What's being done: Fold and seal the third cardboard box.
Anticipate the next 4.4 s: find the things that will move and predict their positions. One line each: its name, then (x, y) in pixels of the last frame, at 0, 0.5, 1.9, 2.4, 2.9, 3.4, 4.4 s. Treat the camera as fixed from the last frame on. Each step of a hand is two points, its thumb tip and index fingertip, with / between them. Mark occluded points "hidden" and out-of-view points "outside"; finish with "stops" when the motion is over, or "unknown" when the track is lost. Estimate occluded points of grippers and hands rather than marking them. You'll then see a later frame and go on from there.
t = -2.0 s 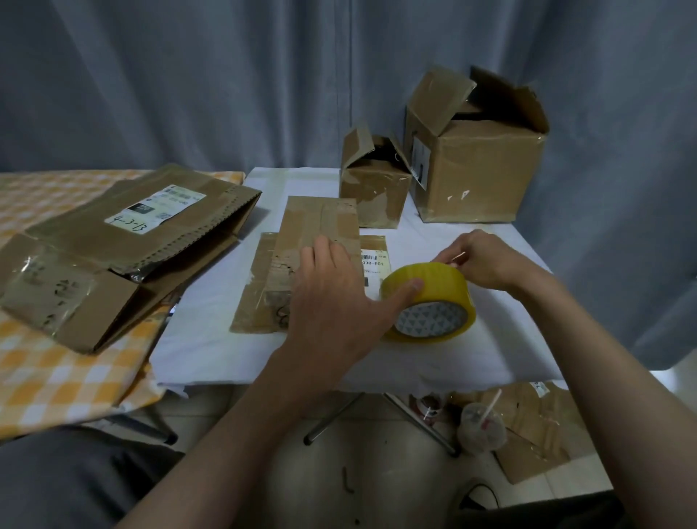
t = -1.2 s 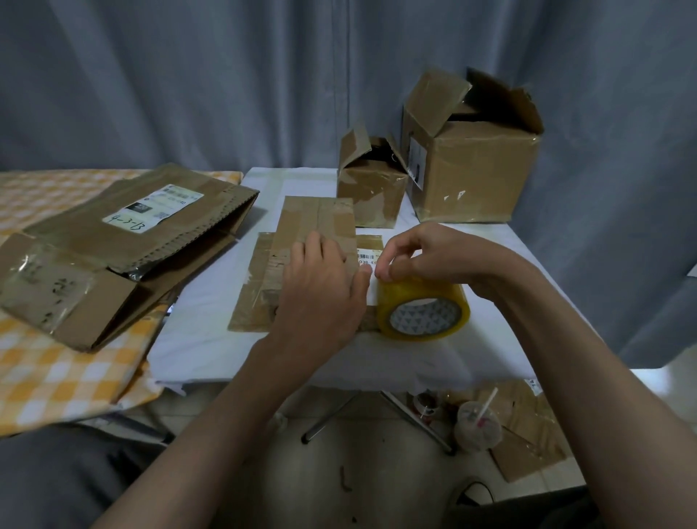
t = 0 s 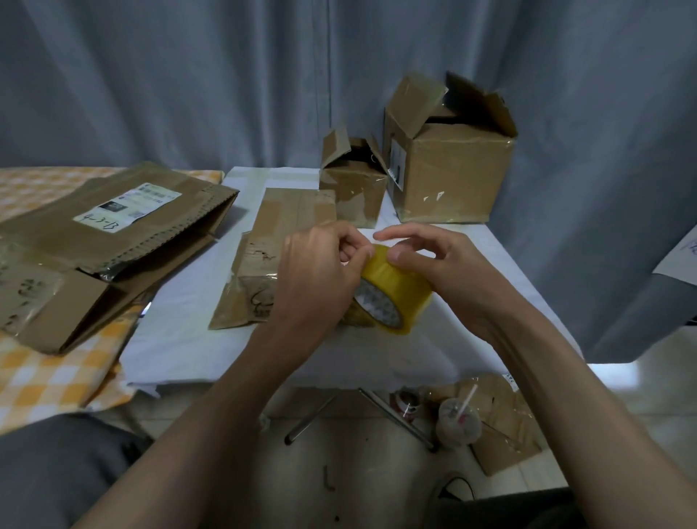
small cardboard box with white label: (285, 245) (285, 245) (279, 262) (283, 268) (285, 268) stops
yellow packing tape roll: (390, 289) (417, 272) (374, 239) stops
left hand: (367, 248)/(369, 250) (387, 234)/(387, 242) (255, 254)/(246, 254) (281, 299)/(261, 277) (265, 302)/(263, 278) (291, 301)/(291, 264) (270, 302)/(276, 260)
right hand: (390, 254)/(380, 229) (405, 252)/(404, 241) (334, 248)/(336, 243) (325, 304)/(329, 270) (339, 297)/(338, 274) (339, 296)/(337, 270) (349, 276)/(348, 259)

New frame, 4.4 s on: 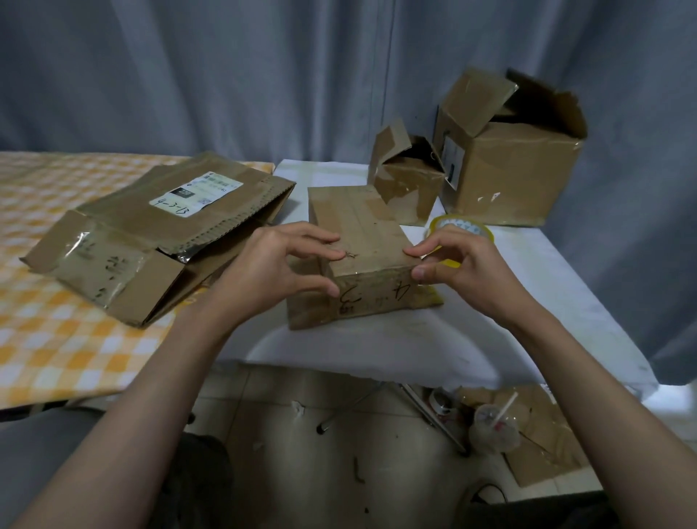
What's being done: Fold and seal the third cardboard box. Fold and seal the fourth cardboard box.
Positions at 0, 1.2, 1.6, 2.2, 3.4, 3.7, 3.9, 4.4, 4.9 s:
small cardboard box with white label: (359, 255) (346, 261) (371, 192) (361, 254) (325, 262) (326, 251) (329, 231) (357, 198) (359, 191)
left hand: (340, 293)/(344, 252) (307, 195)/(307, 209) (258, 138)/(275, 153) (307, 290)/(289, 243) (334, 285)/(310, 239) (327, 289)/(307, 222) (336, 265)/(306, 216) (359, 215)/(335, 183) (353, 204)/(332, 159)
right hand: (412, 273)/(412, 256) (438, 222)/(429, 248) (492, 170)/(469, 188) (440, 263)/(435, 242) (363, 244)/(368, 228) (362, 238)/(364, 225) (363, 228)/(358, 211) (376, 213)/(381, 181) (388, 201)/(390, 160)

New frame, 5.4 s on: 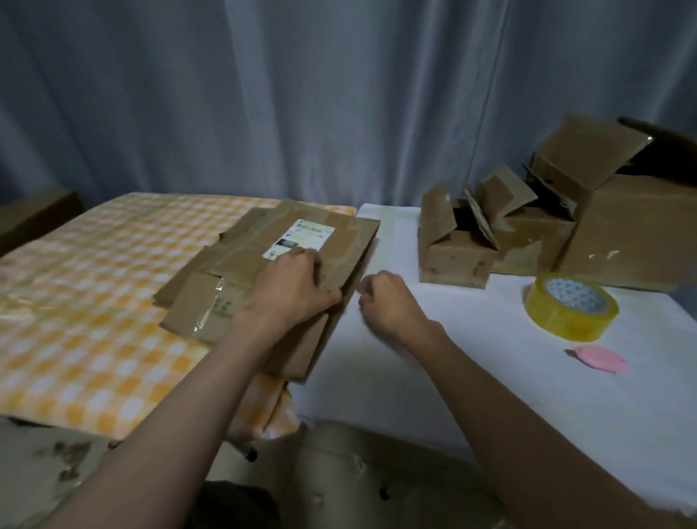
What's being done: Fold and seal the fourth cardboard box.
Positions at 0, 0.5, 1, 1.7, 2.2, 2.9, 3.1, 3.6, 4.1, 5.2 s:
long cardboard box with label marked 4-3-13: (281, 278) (272, 232) hidden outside outside outside outside outside outside (607, 345)
left hand: (339, 289)/(318, 265) (297, 193)/(294, 226) (431, 224)/(448, 230) (449, 232)/(462, 246) (444, 257)/(454, 255) (536, 314)/(483, 199) (536, 313)/(479, 180) (550, 275)/(505, 153) (450, 203)/(425, 183) (390, 258)/(385, 242)
right hand: (368, 295)/(364, 296) (331, 250)/(346, 238) (543, 236)/(531, 229) (576, 258)/(576, 265) (589, 249)/(563, 265) (598, 239)/(570, 248) (603, 241)/(594, 256) (603, 239)/(588, 249) (601, 244)/(595, 249) (509, 256)/(494, 265)

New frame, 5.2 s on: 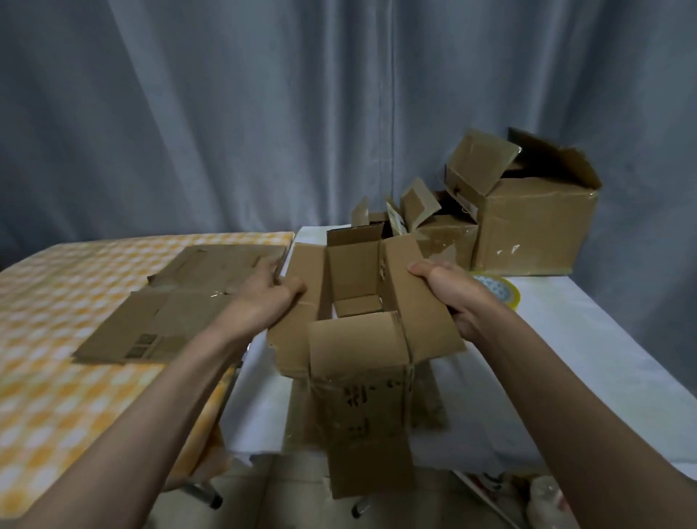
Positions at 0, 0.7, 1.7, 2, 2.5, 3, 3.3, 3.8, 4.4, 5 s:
yellow packing tape roll: (497, 291) (497, 291) (497, 291) (497, 291) (497, 291) (497, 291) (475, 303) (481, 289) (481, 260) (396, 239)
long cardboard box with label marked 4-3-13: (362, 349) (374, 348) (373, 354) (363, 357) (368, 353) (369, 359) (365, 351) (371, 359) (385, 344) (394, 348)
left hand: (303, 280)/(299, 264) (335, 249)/(334, 222) (359, 342)/(343, 247) (364, 309)/(330, 241) (361, 288)/(348, 254) (360, 293)/(372, 264) (322, 295)/(360, 266) (323, 341)/(362, 271) (387, 336)/(364, 270) (376, 259)/(369, 245)
right hand: (409, 263)/(398, 273) (411, 260)/(407, 270) (373, 307)/(400, 232) (370, 289)/(358, 259) (371, 291)/(366, 262) (403, 282)/(393, 269) (489, 336)/(480, 301) (485, 294)/(480, 286) (481, 268)/(473, 255) (416, 261)/(409, 243)

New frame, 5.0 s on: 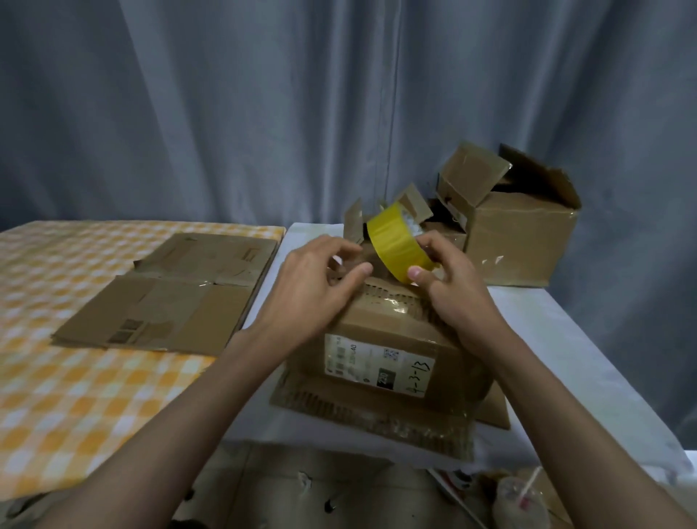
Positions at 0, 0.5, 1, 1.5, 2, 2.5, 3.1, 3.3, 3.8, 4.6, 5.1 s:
yellow packing tape roll: (400, 243) (395, 243) (396, 246) (383, 250) (391, 246) (392, 249) (363, 247) (372, 251) (346, 257) (325, 256) (325, 256)
left hand: (372, 260)/(365, 247) (381, 241)/(379, 208) (383, 249)/(389, 219) (369, 239)/(375, 233) (351, 206)/(357, 207) (340, 216)/(350, 221) (298, 229)/(298, 216) (303, 246)/(302, 235) (291, 262)/(287, 252) (279, 279)/(276, 270) (281, 281)/(287, 274)
right hand: (408, 265)/(403, 248) (404, 268)/(399, 247) (400, 272)/(392, 245) (386, 275)/(390, 248) (409, 264)/(416, 232) (419, 269)/(416, 231) (383, 268)/(404, 236) (393, 246)/(408, 221) (364, 303)/(374, 267) (359, 289)/(353, 243) (359, 285)/(353, 234)

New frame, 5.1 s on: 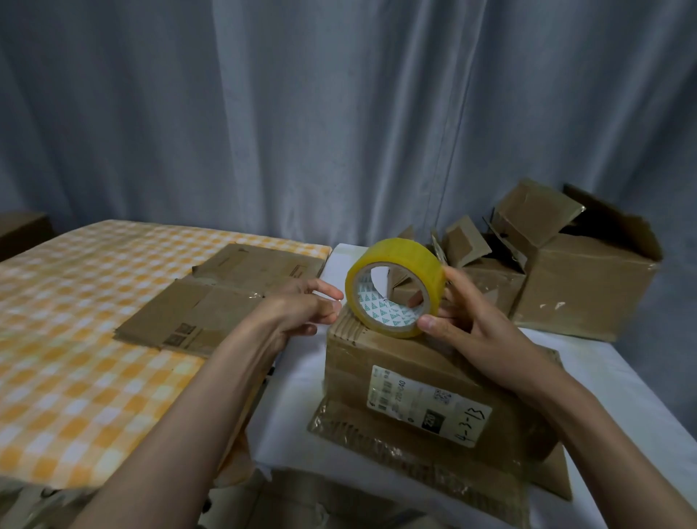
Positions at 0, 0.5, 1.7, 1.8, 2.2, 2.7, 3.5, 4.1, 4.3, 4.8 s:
yellow packing tape roll: (394, 287) (392, 289) (444, 299) (442, 301) (496, 313) (535, 320) (497, 310) (581, 389) (556, 400) (490, 401)
long cardboard box with label marked 4-3-13: (433, 393) (432, 394) (432, 396) (432, 397) (436, 397) (441, 399) (399, 379) (399, 378) (401, 377) (380, 347)
left hand: (334, 303)/(340, 298) (328, 310)/(346, 304) (377, 334)/(378, 292) (377, 335)/(383, 295) (388, 350)/(385, 298) (454, 366)/(413, 295) (448, 365)/(406, 291) (452, 365)/(412, 293) (452, 365)/(417, 293) (436, 323)/(438, 290)
right hand: (423, 320)/(419, 266) (421, 322)/(416, 269) (458, 309)/(454, 286) (446, 315)/(449, 286) (502, 311)/(507, 286) (536, 340)/(542, 315) (515, 315)/(515, 290) (594, 379)/(555, 342) (569, 394)/(544, 360) (505, 373)/(497, 378)

